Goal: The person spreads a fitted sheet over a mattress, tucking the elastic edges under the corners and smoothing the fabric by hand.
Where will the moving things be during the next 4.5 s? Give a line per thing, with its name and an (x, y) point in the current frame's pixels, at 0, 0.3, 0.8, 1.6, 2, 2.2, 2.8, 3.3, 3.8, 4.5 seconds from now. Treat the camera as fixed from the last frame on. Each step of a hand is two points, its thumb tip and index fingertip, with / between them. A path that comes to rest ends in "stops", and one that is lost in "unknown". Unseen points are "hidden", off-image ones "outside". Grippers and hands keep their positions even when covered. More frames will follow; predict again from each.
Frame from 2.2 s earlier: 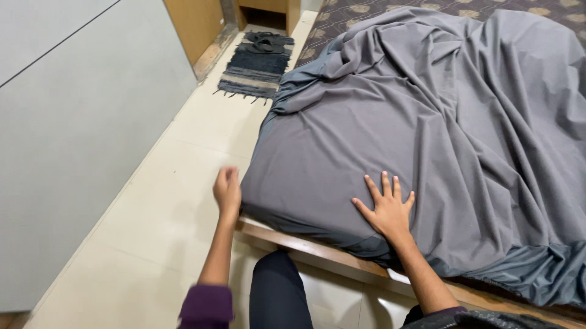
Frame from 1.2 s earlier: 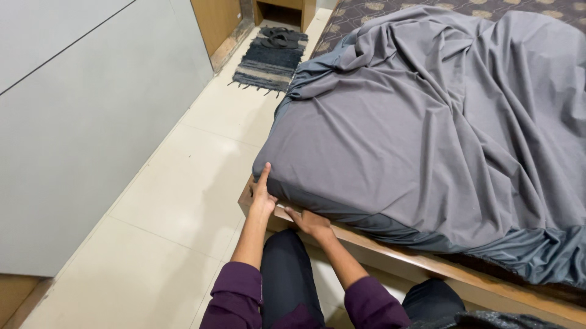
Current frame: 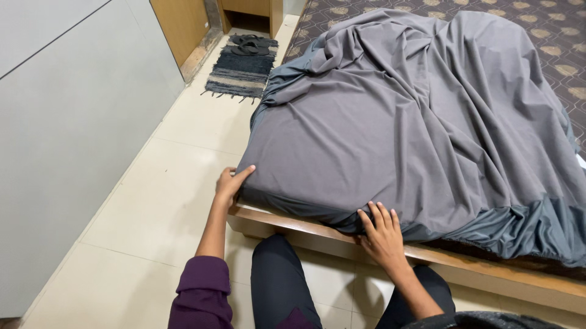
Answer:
left hand: (253, 167)/(238, 170) (249, 153)/(243, 166) (249, 156)/(240, 170) (249, 161)/(243, 180) (260, 157)/(243, 154) (293, 155)/(282, 135) (302, 153)/(292, 131) (304, 154)/(295, 131) (318, 140)/(311, 120) (313, 157)/(301, 135)
right hand: (364, 234)/(362, 209) (352, 222)/(371, 200) (354, 209)/(373, 203) (358, 208)/(373, 213) (361, 209)/(376, 206) (368, 212)/(380, 191) (389, 196)/(401, 174) (389, 195)/(409, 170) (388, 196)/(407, 172) (365, 161)/(371, 142)

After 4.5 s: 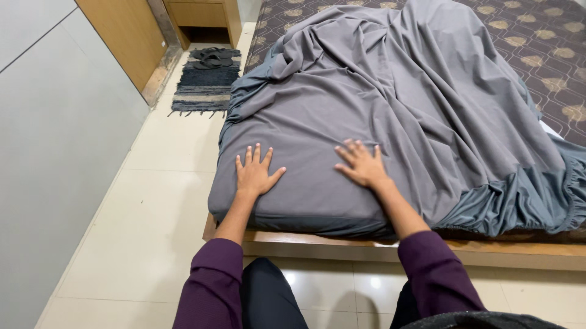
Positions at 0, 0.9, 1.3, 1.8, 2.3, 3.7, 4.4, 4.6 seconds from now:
grey fitted sheet: (375, 123) (390, 130) (391, 129) (386, 132) (386, 130) (380, 129) stops
left hand: (284, 169)/(270, 147) (339, 219)/(333, 203) (348, 225)/(348, 202) (349, 226)/(349, 202) (344, 251)/(347, 242) (344, 248)/(346, 238) (349, 264)/(344, 237) (343, 255)/(342, 238)
right hand: (337, 165)/(340, 144) (447, 237)/(450, 223) (439, 237)/(442, 225) (487, 255)/(490, 249) (409, 252)/(400, 238) (375, 253)/(379, 235) (367, 249)/(383, 242) (372, 267)/(385, 236)

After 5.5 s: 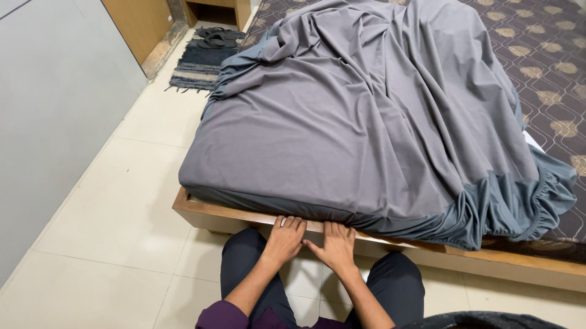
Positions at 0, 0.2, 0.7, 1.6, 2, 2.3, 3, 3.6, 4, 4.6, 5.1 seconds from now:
grey fitted sheet: (368, 121) (368, 120) (367, 121) (362, 124) (360, 128) (359, 126) (355, 124) (356, 129) (357, 126) (369, 120) (370, 121)
left hand: (303, 240)/(301, 221) (295, 243)/(298, 224) (285, 237)/(283, 217) (233, 229)/(231, 213) (215, 228)/(211, 209) (212, 227)/(207, 204) (204, 222)/(197, 203) (190, 184)/(177, 192) (195, 171)/(188, 177) (281, 177)/(270, 152) (335, 174)/(322, 147)
right hand: (305, 242)/(327, 223) (318, 246)/(330, 224) (279, 243)/(297, 218) (251, 245)/(267, 212) (231, 257)/(243, 217) (218, 250)/(237, 211) (232, 253)/(239, 221) (311, 219)/(321, 203) (316, 215)/(324, 200) (398, 206)/(407, 191) (461, 207)/(470, 208)

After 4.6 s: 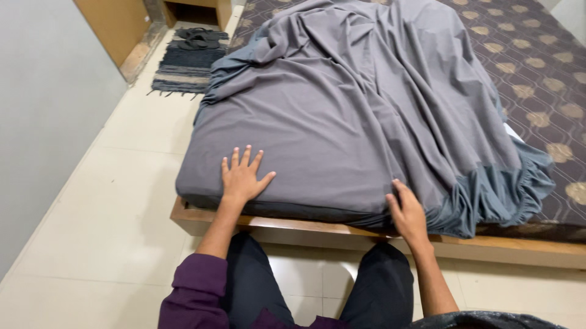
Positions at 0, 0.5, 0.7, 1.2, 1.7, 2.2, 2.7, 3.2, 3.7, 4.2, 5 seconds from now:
left hand: (274, 174)/(261, 151) (327, 168)/(312, 142) (323, 168)/(310, 144) (320, 166)/(309, 142) (320, 166)/(308, 142) (317, 165)/(305, 141) (318, 167)/(315, 165) (331, 227)/(331, 220) (330, 231)/(327, 220) (328, 240)/(328, 222) (321, 236)/(320, 221)
right hand: (389, 195)/(396, 180) (445, 192)/(453, 192) (482, 207)/(489, 209) (458, 177)/(464, 176) (428, 214)/(435, 211) (429, 232)/(424, 224) (380, 236)/(375, 225) (362, 233)/(361, 218) (395, 233)/(408, 234) (358, 242)/(362, 221) (346, 245)/(359, 222)

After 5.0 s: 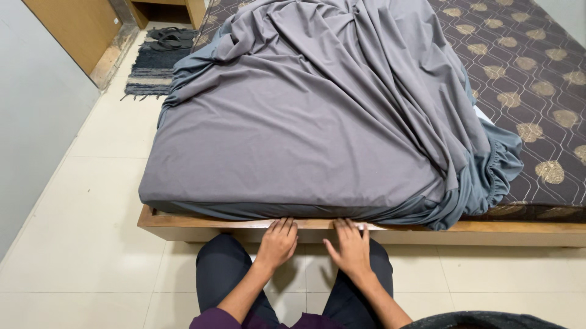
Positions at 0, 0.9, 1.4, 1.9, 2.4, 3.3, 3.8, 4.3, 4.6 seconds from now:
left hand: (296, 237)/(294, 221) (255, 242)/(248, 223) (244, 235)/(234, 223) (220, 239)/(208, 218) (167, 210)/(155, 212) (159, 218)/(144, 207) (198, 170)/(187, 151) (201, 173)/(187, 151) (206, 155)/(188, 133)
right hand: (322, 244)/(335, 221) (283, 250)/(290, 224) (244, 245)/(261, 217) (225, 252)/(236, 217) (223, 248)/(229, 221) (209, 251)/(217, 221) (257, 181)/(264, 154) (275, 179)/(288, 154) (285, 171)/(299, 145)

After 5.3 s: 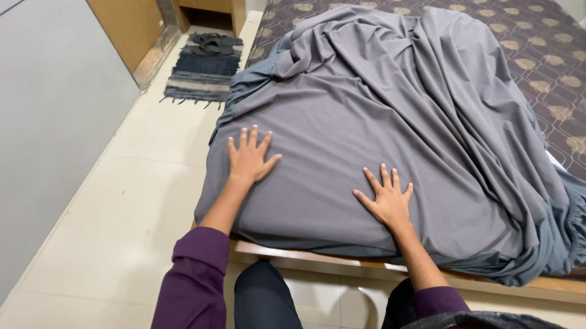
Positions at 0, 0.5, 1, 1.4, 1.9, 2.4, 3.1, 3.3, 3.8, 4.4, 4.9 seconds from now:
grey fitted sheet: (383, 139) (379, 135) (387, 145) (389, 143) (395, 145) (400, 148) (416, 151) (415, 151) (418, 150) (409, 145) (412, 146)
left hand: (277, 154)/(264, 130) (286, 144)/(276, 124) (349, 199)/(339, 171) (403, 214)/(387, 186) (393, 209)/(381, 181) (389, 208)/(379, 180) (384, 206)/(373, 179) (386, 205)/(374, 178) (385, 205)/(374, 178) (386, 205)/(375, 179) (385, 200)/(374, 177)
right hand: (354, 193)/(366, 169) (355, 194)/(366, 169) (406, 197)/(414, 176) (425, 205)/(430, 180) (539, 216)/(565, 200) outside (581, 258)/outside (580, 267)/outside (528, 249)/(531, 250) (580, 261)/(585, 258) (459, 279)/(453, 268)

